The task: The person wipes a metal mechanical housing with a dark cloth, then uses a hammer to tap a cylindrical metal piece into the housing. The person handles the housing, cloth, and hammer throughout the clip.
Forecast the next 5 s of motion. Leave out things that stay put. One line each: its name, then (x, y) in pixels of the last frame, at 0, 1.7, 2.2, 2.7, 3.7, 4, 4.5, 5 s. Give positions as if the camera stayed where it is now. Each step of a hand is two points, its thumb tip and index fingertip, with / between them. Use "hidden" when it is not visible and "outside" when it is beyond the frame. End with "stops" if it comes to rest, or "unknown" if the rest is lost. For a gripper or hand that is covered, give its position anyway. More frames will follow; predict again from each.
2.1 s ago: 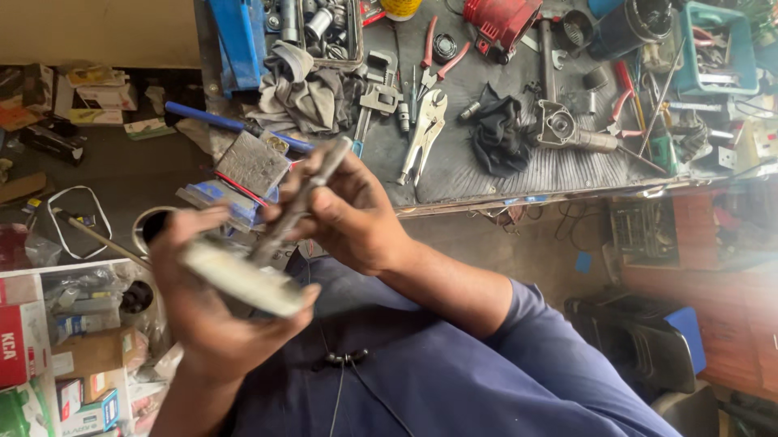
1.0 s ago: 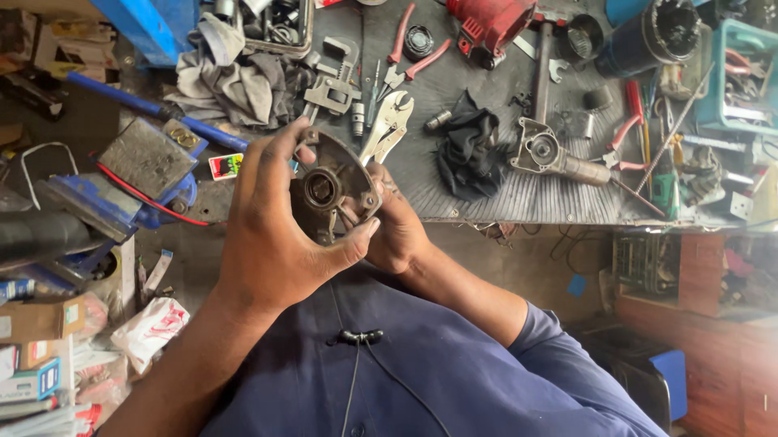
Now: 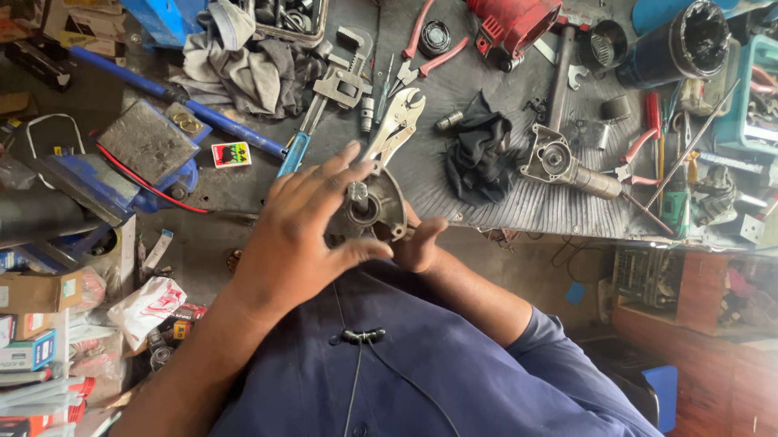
cast metal gear housing: (368, 206) (414, 178) (414, 169) (406, 171) outside outside outside outside
right hand: (443, 220)/(368, 170) (435, 182)/(423, 171) (431, 174)/(423, 156) (426, 173)/(418, 161) outside outside outside outside

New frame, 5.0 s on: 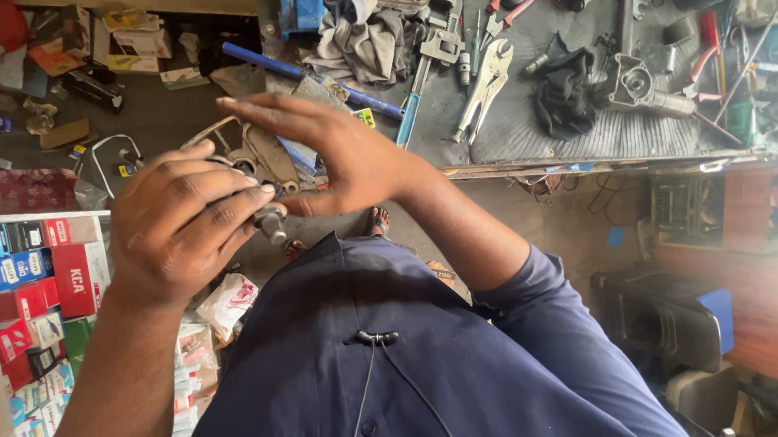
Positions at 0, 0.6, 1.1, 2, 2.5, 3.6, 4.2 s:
cast metal gear housing: (249, 160) (267, 147) (258, 162) (279, 187) hidden hidden (302, 158)
steel punch with blue band: (270, 212) (272, 196) (262, 204) hidden hidden hidden (316, 165)
left hand: (265, 211)/(264, 194) (282, 182)/(273, 170) (272, 181)/(278, 158) (320, 174)/(321, 165) (474, 173)/(476, 166) (510, 133)/(510, 126) (317, 158)/(320, 143)
right hand: (288, 215)/(233, 100) (293, 197)/(249, 106) (339, 169)/(338, 103) (424, 109)/(441, 70) outside (668, 11)/(669, 18) (653, 31)/(634, 38)

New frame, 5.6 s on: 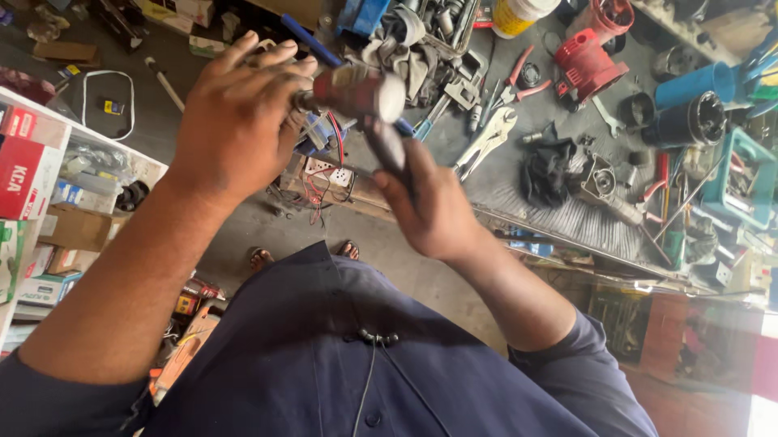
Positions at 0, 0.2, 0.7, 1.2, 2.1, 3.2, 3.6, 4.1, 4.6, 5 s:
cast metal gear housing: (270, 75) (273, 77) (268, 76) (264, 72) (264, 68) (289, 91) (289, 91) (295, 95) (270, 74) (261, 72)
steel punch with blue band: (301, 100) (306, 100) (301, 91) (295, 99) (289, 91) (185, 40) (276, 75) (304, 112) (295, 100) (293, 91)
red-headed hammer: (374, 119) (568, 167) (612, 129) (360, 139) (352, 124) (464, 161) (438, 173) (412, 168) (361, 148) (361, 138)
left hand: (299, 106)/(305, 89) (295, 101)/(303, 90) (295, 102)/(297, 69) (288, 106)/(300, 91) (282, 99)/(298, 72) (226, 38)/(238, 29) (311, 78)/(305, 67) (296, 113)/(320, 95) (298, 105)/(312, 93) (299, 102)/(312, 78)
right hand: (398, 180)/(410, 162) (445, 183)/(445, 162) (496, 186)/(496, 149) (391, 198)/(405, 171) (366, 175)/(380, 151) (436, 203)/(431, 194) (420, 211)/(417, 205) (400, 208)/(407, 166) (370, 198)/(383, 172) (373, 188)/(388, 172)

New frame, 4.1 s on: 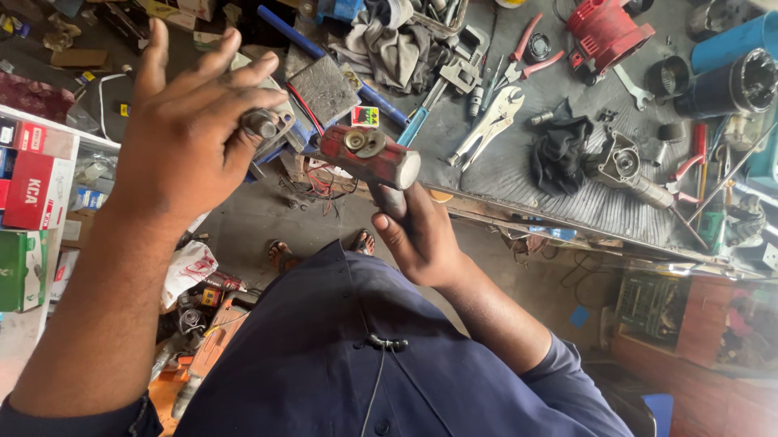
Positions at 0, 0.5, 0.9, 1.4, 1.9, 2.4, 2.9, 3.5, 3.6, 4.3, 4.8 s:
cast metal gear housing: (249, 103) (217, 83) (202, 82) (203, 86) (203, 82) (220, 98) (220, 100) (225, 106) (221, 106) (216, 111) (219, 117)
steel punch with blue band: (259, 121) (248, 109) (242, 100) (242, 100) (239, 101) (251, 113) (247, 101) (247, 100) (247, 100) (239, 96) (232, 115)
red-headed hammer: (379, 178) (319, 162) (322, 151) (326, 145) (321, 145) (323, 138) (434, 162) (304, 121) (398, 111) (294, 119) (373, 142)
left hand: (252, 123)/(273, 102) (253, 114)/(264, 101) (250, 112)/(260, 84) (243, 112)/(255, 89) (244, 106)/(251, 81) (244, 122)/(253, 93) (250, 111)/(247, 89) (254, 115)/(247, 80) (257, 116)/(253, 87) (249, 115)/(241, 91) (258, 133)/(242, 62)
right hand: (377, 219)/(385, 170) (338, 213)/(352, 182) (338, 203)/(356, 183) (343, 200)/(355, 181) (338, 207)/(357, 189) (337, 204)/(354, 178) (361, 205)/(366, 195) (338, 207)/(355, 186) (371, 217)/(384, 189) (319, 199)/(343, 184) (351, 211)/(360, 199)

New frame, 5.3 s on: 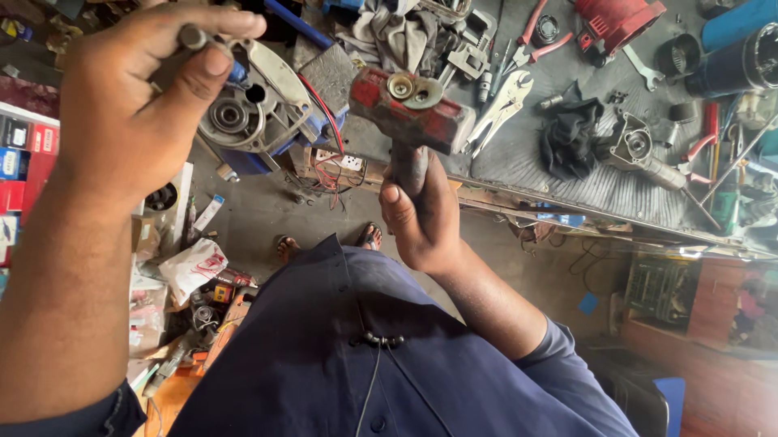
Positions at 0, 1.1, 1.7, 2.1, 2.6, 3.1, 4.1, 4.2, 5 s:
cast metal gear housing: (253, 100) (240, 72) (251, 73) (241, 75) (240, 76) (238, 73) (236, 66) (234, 67) (226, 62)
steel punch with blue band: (216, 55) (242, 100) (266, 98) (255, 99) (248, 101) (246, 100) (262, 118) (268, 118) (266, 103)
red-headed hammer: (410, 134) (339, 23) outside outside outside outside (317, 11) (331, 13) (453, 235)
left hand: (229, 58)/(239, 33) (276, 151)/(266, 113) (297, 124)/(279, 94) (280, 117)/(264, 87) (274, 123)/(251, 90) (278, 123)/(252, 86) (300, 121)/(257, 91) (302, 113)/(263, 90) (263, 85)/(257, 69)
right hand: (391, 189)/(393, 180) (288, 110)/(319, 43) (283, 96)/(292, 24) (276, 97)/(289, 36) (275, 103)/(292, 41) (273, 99)/(287, 33) (306, 81)/(316, 70) (326, 80)/(330, 77) (378, 216)/(378, 186)

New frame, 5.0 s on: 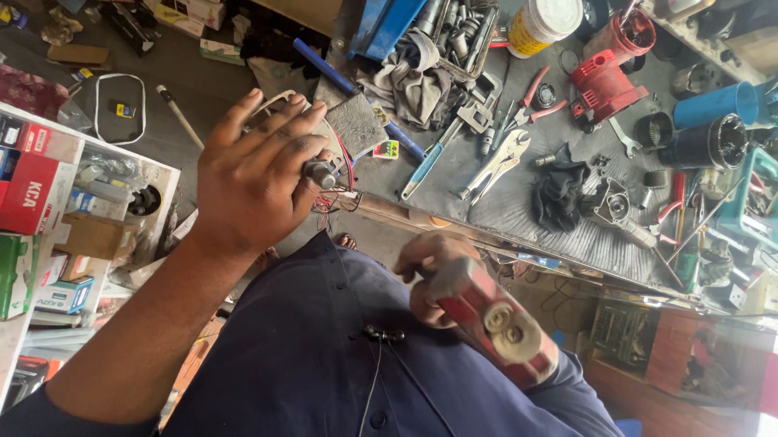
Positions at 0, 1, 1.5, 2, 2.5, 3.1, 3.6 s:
cast metal gear housing: (292, 136) (280, 134) (276, 132) (274, 131) (277, 140) (287, 137) (288, 133)
steel punch with blue band: (319, 171) (319, 149) (316, 145) (311, 142) (298, 154) (269, 176) (284, 161)
red-headed hammer: (480, 310) (497, 213) (432, 166) (382, 167) (412, 149) (378, 113) (369, 107)
left hand: (317, 154)/(316, 142) (312, 151)/(313, 126) (312, 154)/(308, 105) (308, 151)/(308, 113) (313, 166)/(320, 139) (277, 163)/(283, 150) (302, 158)/(278, 149)
right hand: (409, 282)/(414, 256) (450, 250)/(449, 229) (429, 229)/(432, 214) (389, 223)/(404, 212) (359, 208)/(385, 159) (324, 172)/(351, 133) (323, 172)/(353, 130)

